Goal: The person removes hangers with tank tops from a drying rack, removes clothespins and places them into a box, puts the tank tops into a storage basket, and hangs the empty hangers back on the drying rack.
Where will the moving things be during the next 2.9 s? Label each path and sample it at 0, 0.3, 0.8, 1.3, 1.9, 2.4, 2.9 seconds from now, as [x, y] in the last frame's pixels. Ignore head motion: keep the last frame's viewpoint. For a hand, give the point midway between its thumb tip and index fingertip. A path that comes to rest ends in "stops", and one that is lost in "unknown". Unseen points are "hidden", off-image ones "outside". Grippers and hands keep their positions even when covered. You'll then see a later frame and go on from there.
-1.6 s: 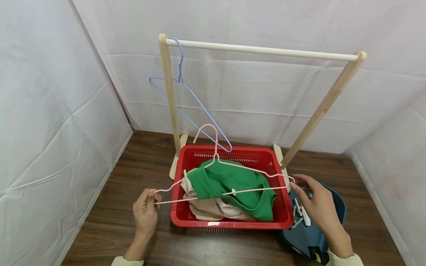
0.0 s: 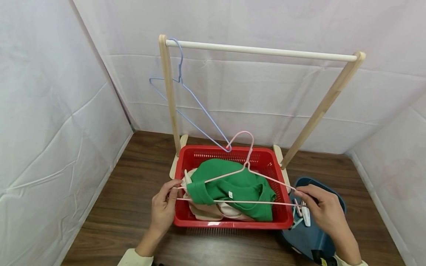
pink wire hanger: [244, 184] [248, 186] [250, 189] [281, 186] [314, 167] [315, 154] hidden
left hand: [184, 184] [194, 186] [193, 187] [193, 183] [190, 170] [177, 145] unknown
right hand: [294, 192] [297, 194] [301, 197] [338, 202] [369, 199] [367, 188] unknown

